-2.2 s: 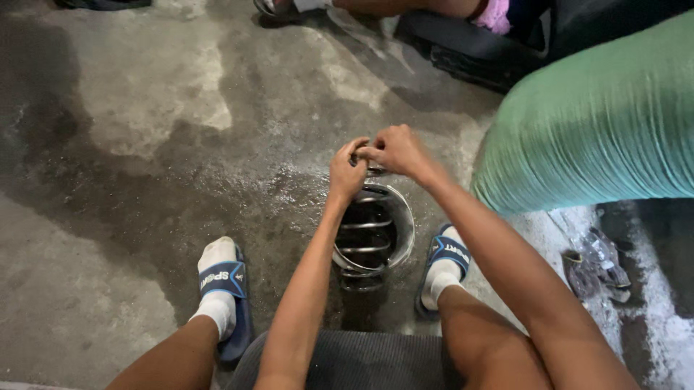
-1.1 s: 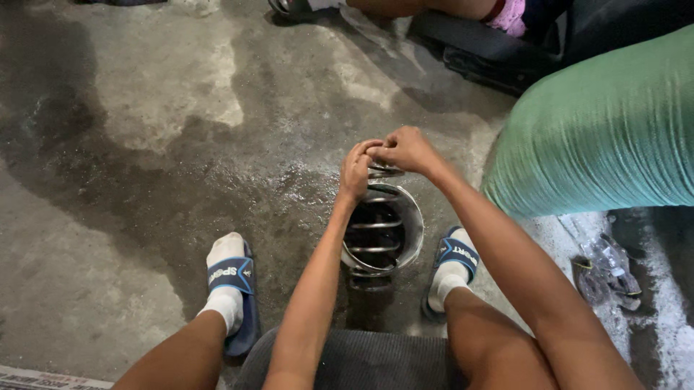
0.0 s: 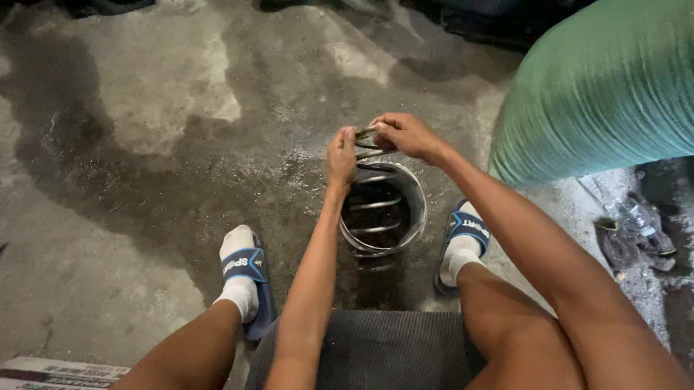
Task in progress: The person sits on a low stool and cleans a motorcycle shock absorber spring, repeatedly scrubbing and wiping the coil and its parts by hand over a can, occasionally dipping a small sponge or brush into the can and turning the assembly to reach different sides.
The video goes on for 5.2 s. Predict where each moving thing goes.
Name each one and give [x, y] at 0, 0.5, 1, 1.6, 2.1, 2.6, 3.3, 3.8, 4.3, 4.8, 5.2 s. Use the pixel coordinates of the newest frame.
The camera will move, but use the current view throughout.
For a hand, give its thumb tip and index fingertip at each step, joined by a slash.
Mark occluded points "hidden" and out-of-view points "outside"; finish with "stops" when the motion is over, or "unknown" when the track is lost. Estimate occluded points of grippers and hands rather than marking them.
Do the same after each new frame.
dark metal coil spring: [372, 203] [375, 202] [375, 200] [375, 199] [371, 202] [372, 200] [375, 201] [374, 203] [388, 197] [393, 198] [383, 201]
small olive-brown scrubbing pad: [375, 134] [377, 134] [374, 134] hidden hidden [361, 139] [373, 134] [380, 132] [386, 131] [393, 129] [388, 133]
left hand: [354, 115]/[364, 120] [374, 118]/[377, 129] [370, 113]/[379, 120] [373, 111]/[374, 122] [351, 117]/[366, 117] [345, 117]/[361, 111] [364, 121]/[372, 123] [363, 123]/[371, 127] [351, 122]/[368, 125] [344, 132]/[359, 130] [351, 131]/[356, 133]
right hand: [372, 123]/[364, 129] [385, 125]/[374, 125] [383, 122]/[373, 121] [378, 120]/[380, 123] [354, 123]/[370, 132] [352, 122]/[363, 136] [379, 123]/[381, 134] [369, 128]/[390, 134] [375, 125]/[392, 132] [382, 118]/[381, 123] [379, 123]/[382, 117]

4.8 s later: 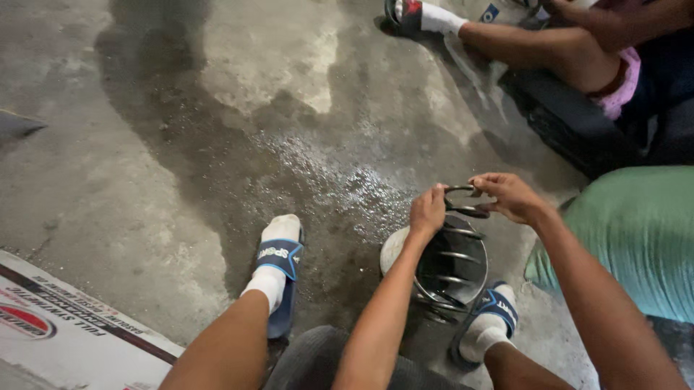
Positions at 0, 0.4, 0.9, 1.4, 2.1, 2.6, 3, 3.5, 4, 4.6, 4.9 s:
dark metal coil spring: [454, 255] [448, 253] [450, 246] [460, 254] [449, 247] [432, 244] [436, 239] [444, 250] stops
small olive-brown scrubbing pad: [476, 191] [469, 192] hidden hidden [486, 191] [469, 179] [467, 177] [478, 209] [448, 228] [462, 206] [458, 207]
left hand: [442, 176]/[450, 179] [450, 178]/[446, 180] [461, 180]/[458, 170] [462, 185]/[456, 175] [434, 314]/[435, 284] [413, 318]/[406, 279] [397, 297]/[401, 274] [368, 233]/[366, 223] [348, 257]/[347, 248] [408, 223]/[407, 204] [440, 213]/[442, 195]
right hand: [473, 177]/[465, 180] [467, 180]/[470, 175] [469, 200]/[465, 193] [464, 236]/[469, 229] [483, 197]/[488, 184] [473, 171]/[470, 164] [459, 180]/[457, 176] [477, 205]/[474, 200] [461, 222]/[460, 224] [473, 198]/[471, 199] [467, 201]/[463, 199]

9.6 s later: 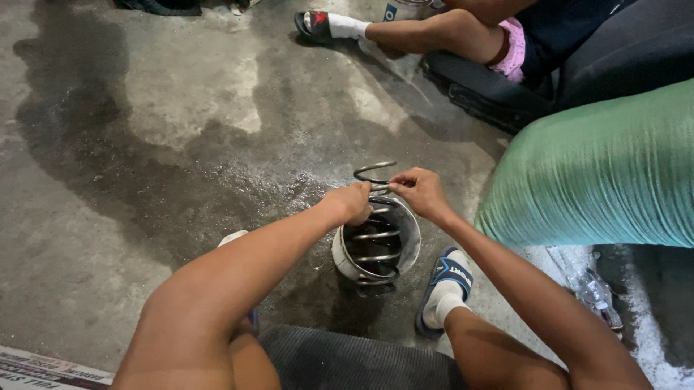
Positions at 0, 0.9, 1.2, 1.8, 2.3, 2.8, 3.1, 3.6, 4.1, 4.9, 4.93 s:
small olive-brown scrubbing pad: [381, 191] [390, 185] [385, 185] [381, 187] [379, 188] [381, 186] [411, 216] hidden hidden [396, 184] [392, 185]
left hand: [372, 209]/[365, 188] [371, 209]/[366, 190] [372, 211]/[367, 192] [368, 210]/[366, 191] [366, 208]/[365, 196] [366, 210]/[363, 191] [363, 205]/[365, 190] [360, 216]/[366, 192] [360, 211]/[368, 199] [343, 190]/[347, 186] [348, 189]/[352, 184]
right hand: [393, 186]/[394, 181] [401, 177]/[399, 177] [398, 183]/[398, 180] [390, 187]/[390, 183] [384, 188]/[385, 183] [399, 191]/[394, 187] [406, 217]/[407, 215] [387, 239]/[383, 241] [383, 257]/[372, 240] [404, 186]/[399, 180] [401, 186]/[395, 180]

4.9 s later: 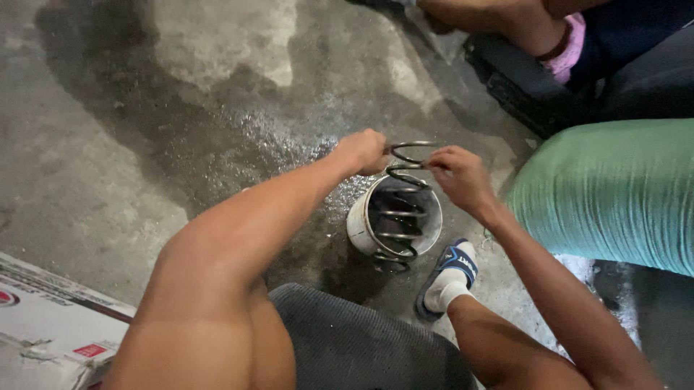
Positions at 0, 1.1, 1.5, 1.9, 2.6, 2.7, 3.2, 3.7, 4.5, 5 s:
small olive-brown scrubbing pad: [426, 165] [411, 158] [409, 160] [409, 160] [417, 167] [418, 168] [414, 164] stops
left hand: [378, 161]/[382, 156] [409, 153]/[403, 152] [406, 159]/[404, 155] [414, 159]/[410, 159] [412, 162]/[409, 159] [413, 161]/[409, 158] [413, 164]/[405, 163] [406, 166]/[407, 165] [409, 162]/[401, 157] [410, 169]/[404, 168]
right hand: [435, 168]/[430, 161] [423, 160]/[424, 153] [418, 158]/[408, 153] [413, 152]/[403, 154] [414, 157]/[414, 155] [415, 159]/[415, 155] [416, 158]/[415, 151] [415, 163]/[414, 154] [412, 163]/[414, 159] [414, 160]/[414, 152]

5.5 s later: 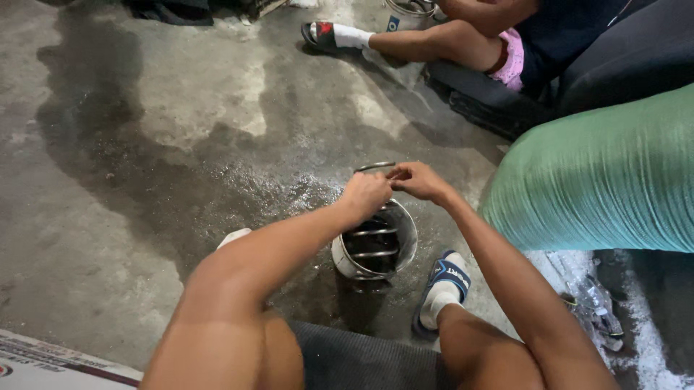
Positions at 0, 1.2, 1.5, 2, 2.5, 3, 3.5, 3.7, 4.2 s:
left hand: [380, 194]/[377, 192] [383, 190]/[379, 185] [374, 196]/[370, 193] [377, 190]/[373, 190] [369, 183]/[368, 182] [384, 191]/[375, 167] [338, 206]/[338, 197] [337, 214]/[337, 204] [310, 215]/[311, 206]

